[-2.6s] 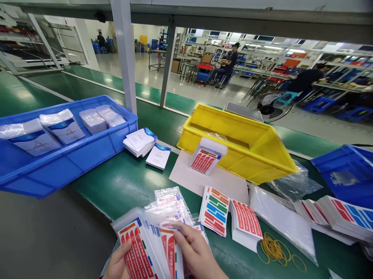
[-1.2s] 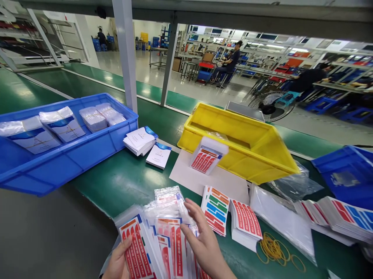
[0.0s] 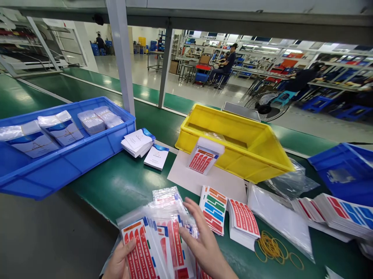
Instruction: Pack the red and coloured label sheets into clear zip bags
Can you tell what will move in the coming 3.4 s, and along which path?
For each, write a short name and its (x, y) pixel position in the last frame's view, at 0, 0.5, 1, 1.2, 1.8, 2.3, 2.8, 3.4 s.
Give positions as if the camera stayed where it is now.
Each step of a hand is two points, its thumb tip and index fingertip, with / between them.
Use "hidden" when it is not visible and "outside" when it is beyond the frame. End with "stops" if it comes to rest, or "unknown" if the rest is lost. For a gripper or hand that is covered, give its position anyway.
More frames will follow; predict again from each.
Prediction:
right hand: (180, 226)/(180, 206) (182, 221)/(183, 204) (182, 221)/(181, 206) (173, 230)/(166, 219) (169, 235)/(162, 222) (181, 224)/(180, 208) (182, 223)/(181, 206) (177, 230)/(177, 211)

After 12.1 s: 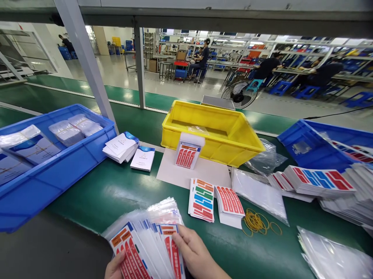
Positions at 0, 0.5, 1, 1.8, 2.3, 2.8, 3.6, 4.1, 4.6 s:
right hand: (172, 231)/(162, 237) (168, 234)/(172, 255) (168, 236)/(160, 244) (173, 226)/(167, 236) (170, 231)/(168, 246) (166, 237)/(163, 253) (178, 222)/(176, 207) (177, 224)/(170, 215) (173, 226)/(166, 221)

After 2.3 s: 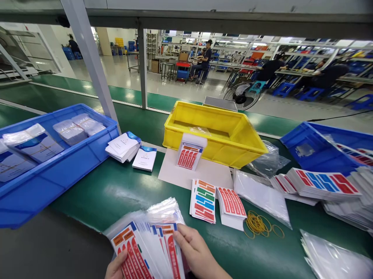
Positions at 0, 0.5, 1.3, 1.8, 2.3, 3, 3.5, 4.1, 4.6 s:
right hand: (172, 230)/(169, 245) (168, 237)/(165, 252) (180, 222)/(178, 207) (179, 224)/(172, 215) (175, 226)/(167, 221) (179, 222)/(180, 205) (176, 226)/(173, 214) stops

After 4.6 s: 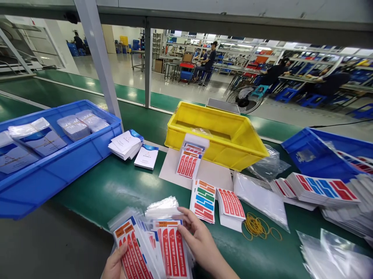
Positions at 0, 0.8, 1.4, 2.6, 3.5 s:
right hand: (179, 224)/(175, 209) (168, 236)/(162, 222) (164, 244)/(155, 241) (166, 237)/(157, 237) (169, 235)/(164, 218)

